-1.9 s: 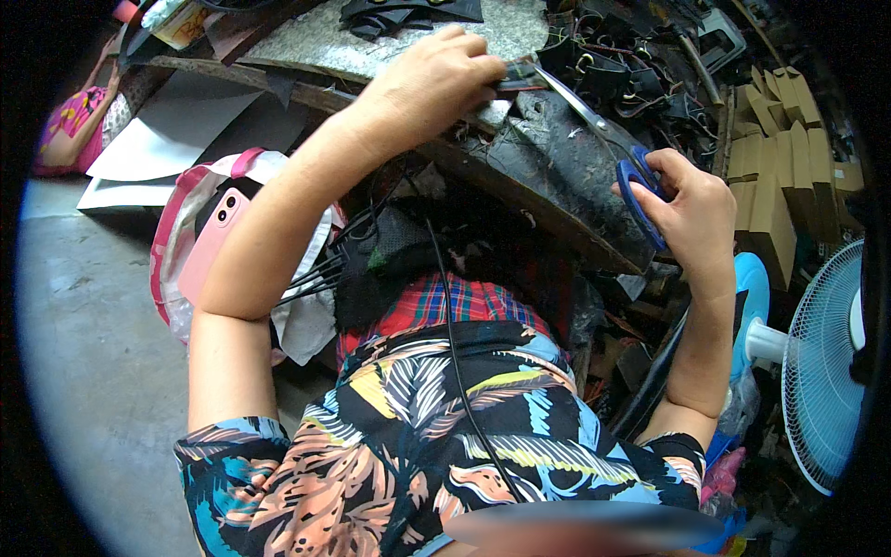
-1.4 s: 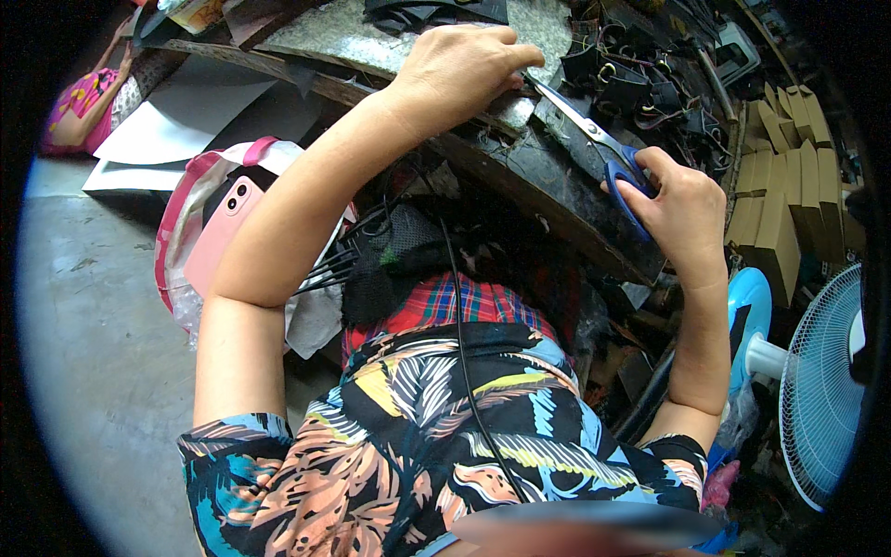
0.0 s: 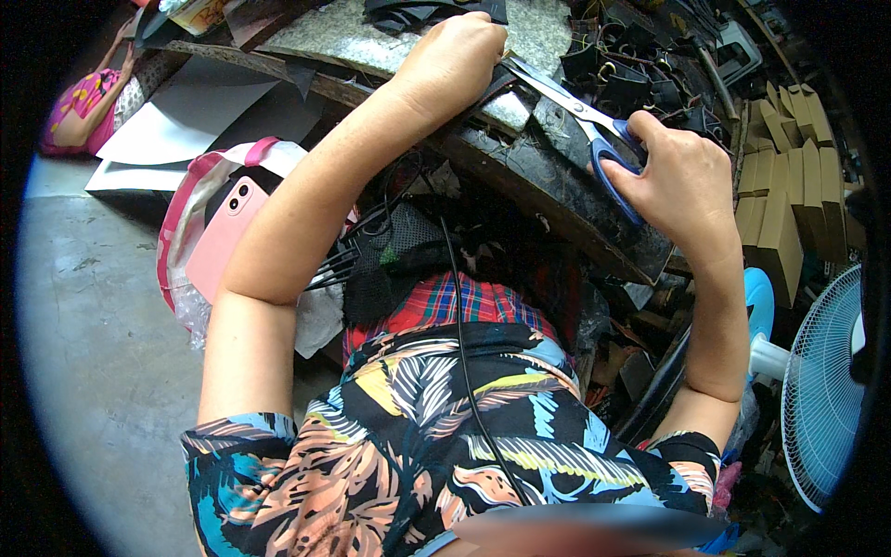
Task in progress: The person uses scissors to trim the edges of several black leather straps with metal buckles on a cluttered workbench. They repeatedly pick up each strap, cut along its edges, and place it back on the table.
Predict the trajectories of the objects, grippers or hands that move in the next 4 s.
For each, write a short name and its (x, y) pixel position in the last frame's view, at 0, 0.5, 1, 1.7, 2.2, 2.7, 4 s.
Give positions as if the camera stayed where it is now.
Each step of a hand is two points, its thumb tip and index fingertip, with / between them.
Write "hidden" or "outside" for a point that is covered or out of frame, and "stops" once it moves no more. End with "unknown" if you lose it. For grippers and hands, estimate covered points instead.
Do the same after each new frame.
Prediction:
blue-handled scissors: (590, 123) (589, 120) (584, 125) (682, 137) (631, 132) (647, 139) (616, 126)
black leather strap with buckle: (493, 84) (470, 101) (479, 107) (469, 42) (462, 1) stops
black leather strap with buckle: hidden hidden hidden hidden (571, 66) (567, 65) (520, 66)
left hand: (483, 47)/(490, 44) (486, 48)/(491, 42) (507, 49)/(511, 31) (504, 18)/outside (562, 59)/(562, 39) (554, 53)/(573, 48) (488, 81)/(508, 56)
right hand: (612, 159)/(636, 134) (611, 158)/(638, 135) (601, 165)/(628, 151) (660, 167)/(659, 156) (624, 157)/(625, 156) (664, 134)/(640, 179) (613, 122)/(613, 163)

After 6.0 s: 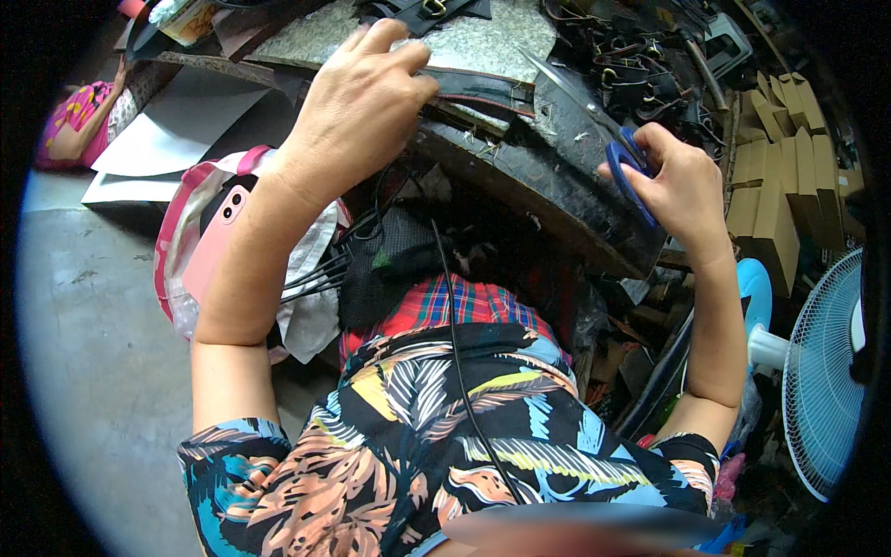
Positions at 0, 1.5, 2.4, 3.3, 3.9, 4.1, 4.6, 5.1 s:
blue-handled scissors: (606, 127) (594, 154) (600, 162) (570, 129) (576, 133) (564, 127) stops
black leather strap with buckle: (471, 86) (410, 70) (496, 98) (504, 76) (509, 76) (519, 74) (521, 81) (523, 83)
left hand: (408, 99)/(436, 80) (530, 70)/(514, 63) (511, 75)/(508, 75) (455, 58)/(454, 50) (450, 72)/(458, 61) (446, 67)/(450, 61) (448, 62)/(452, 53) (455, 68)/(463, 59)
right hand: (604, 162)/(638, 149) (606, 202)/(638, 180) (602, 193)/(636, 182) (580, 170)/(617, 161) (589, 176)/(620, 149) (585, 172)/(611, 145) stops

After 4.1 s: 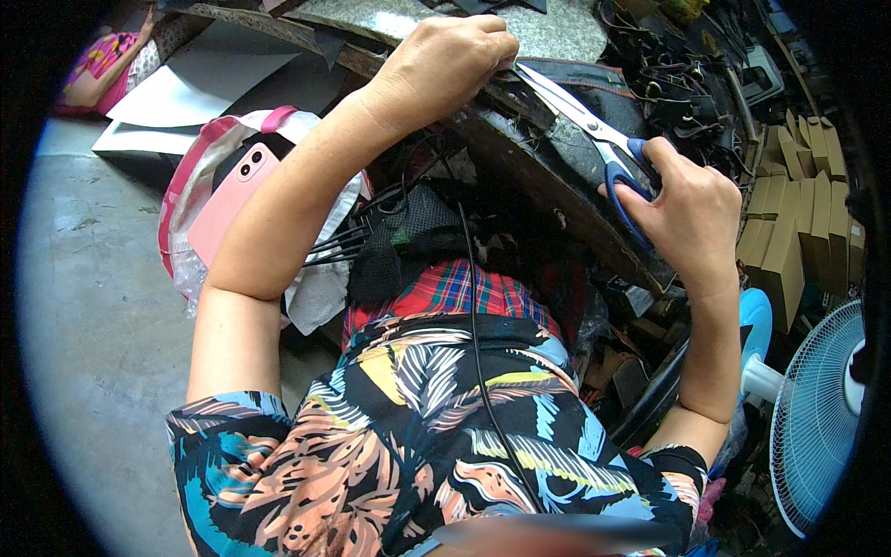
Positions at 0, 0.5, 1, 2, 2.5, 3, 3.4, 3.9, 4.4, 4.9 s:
blue-handled scissors: (606, 136) (608, 137) (605, 141) (650, 136) (669, 151) (615, 152) (623, 144) (613, 120) (618, 117) (662, 148)
left hand: (495, 58)/(501, 52) (499, 53)/(504, 44) (505, 60)/(513, 52) (518, 100)/(530, 77) (537, 57)/(538, 50) (518, 49)/(535, 36) (524, 62)/(549, 41) (534, 45)/(529, 40) (534, 47)/(530, 38) (531, 73)/(543, 67)
right hand: (620, 184)/(648, 162) (622, 186)/(648, 161) (617, 188)/(650, 163) (644, 161)/(656, 156) (657, 192)/(671, 180) (626, 196)/(653, 180) (640, 192)/(662, 170) (635, 161)/(666, 145) (641, 154)/(668, 135) (671, 193)/(695, 177)

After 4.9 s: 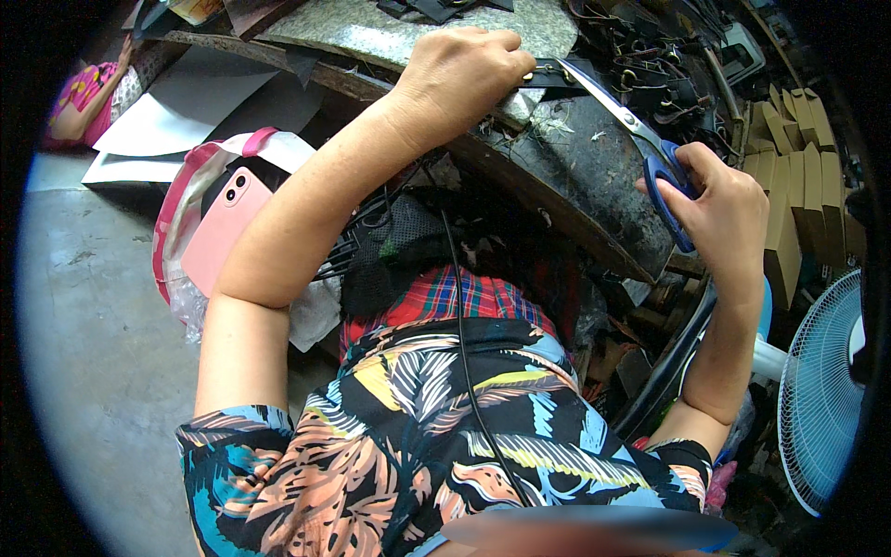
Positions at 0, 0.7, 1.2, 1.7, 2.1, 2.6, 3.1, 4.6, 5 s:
blue-handled scissors: (642, 136) (591, 139) (605, 158) (607, 145) (599, 150) (673, 145) (681, 145) (627, 164) (610, 138)
black leather strap with buckle: (548, 75) (541, 67) (540, 68) (543, 86) (542, 87) (555, 77) outside hidden outside
black leather strap with buckle: hidden hidden hidden hidden hidden hidden hidden (536, 18) (552, 33)
left hand: (503, 73)/(514, 66) (508, 53)/(499, 44) (495, 55)/(487, 34) (480, 87)/(489, 78) (493, 78)/(499, 65) (504, 67)/(515, 53) (496, 12)/outside (521, 19)/(540, 21) (540, 39)/(564, 38)
right hand: (655, 181)/(678, 163) (611, 182)/(634, 160) (621, 200)/(647, 183) (618, 189)/(647, 171) (602, 190)/(633, 181) (653, 167)/(652, 161) (659, 169)/(657, 163) (679, 189)/(597, 204) (662, 148)/(589, 186)

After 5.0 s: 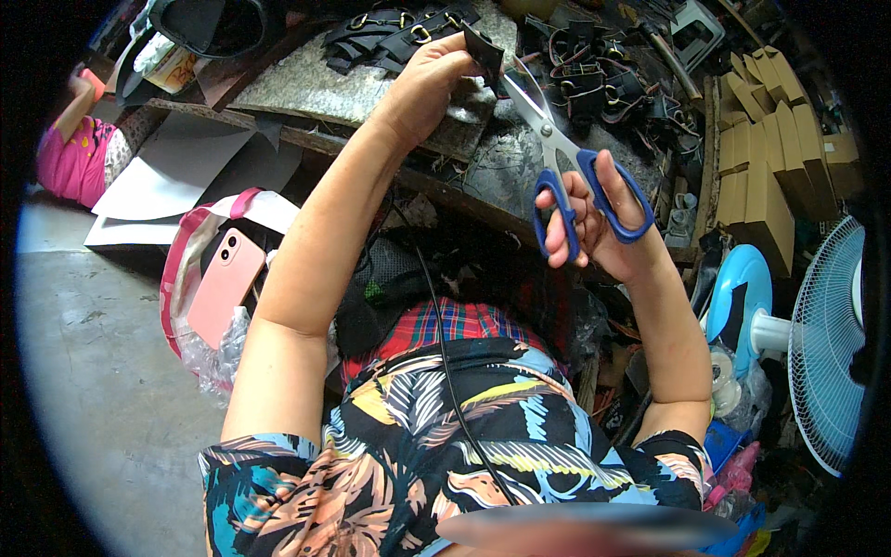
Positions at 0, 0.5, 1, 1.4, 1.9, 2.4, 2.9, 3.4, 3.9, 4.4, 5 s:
blue-handled scissors: (557, 150) (602, 146) (589, 174) (551, 157) (553, 134) (572, 156) (555, 155) (555, 158) (551, 167) (549, 151) (553, 139)
black leather strap with buckle: (486, 61) (497, 71) (453, 111) (462, 103) (454, 110) (431, 118) (465, 108) (457, 111) (466, 104) (467, 109) (439, 97)
left hand: (476, 69)/(499, 63) (502, 65)/(511, 52) (447, 97)/(454, 69) (451, 99)/(461, 76) (445, 102)/(443, 80) (407, 99)/(419, 77) (453, 109)/(449, 102) (455, 102)/(449, 92) (456, 99)/(450, 93) (457, 89)/(449, 83) (447, 61)/(444, 56)
right hand: (609, 147)/(545, 200) (623, 177)/(588, 194) (592, 209)/(608, 195) (575, 194)/(592, 168) (573, 166)/(598, 146) (587, 192)/(607, 173) (575, 195)/(598, 172) (575, 197)/(597, 173) (564, 201)/(589, 180) (570, 198)/(593, 172) (569, 181)/(595, 165)

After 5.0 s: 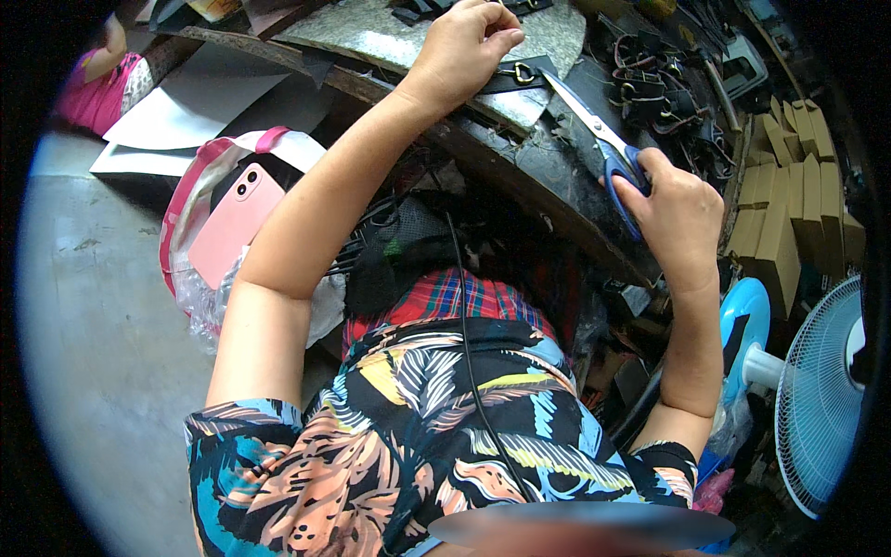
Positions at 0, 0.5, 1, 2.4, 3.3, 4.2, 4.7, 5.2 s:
blue-handled scissors: (606, 135) (566, 128) (572, 126) (564, 114) (551, 136) (544, 134) (620, 121) (596, 145)
black leather strap with buckle: (510, 75) (510, 75) (510, 75) (510, 75) (496, 66) (496, 63) (524, 74) (536, 81)
left hand: (516, 36)/(513, 30) (477, 29)/(474, 36) (447, 46)/(446, 34) (444, 60)/(444, 54) (445, 79)/(455, 41) (450, 80)/(454, 36) (466, 70)/(472, 57) (484, 86)/(497, 59)
right hand: (614, 180)/(642, 170) (592, 174)/(612, 149) (594, 170)/(617, 151) (584, 158)/(603, 136) (577, 181)/(596, 158) (565, 178)/(586, 159) (617, 162)/(635, 151) (613, 190)/(636, 169)

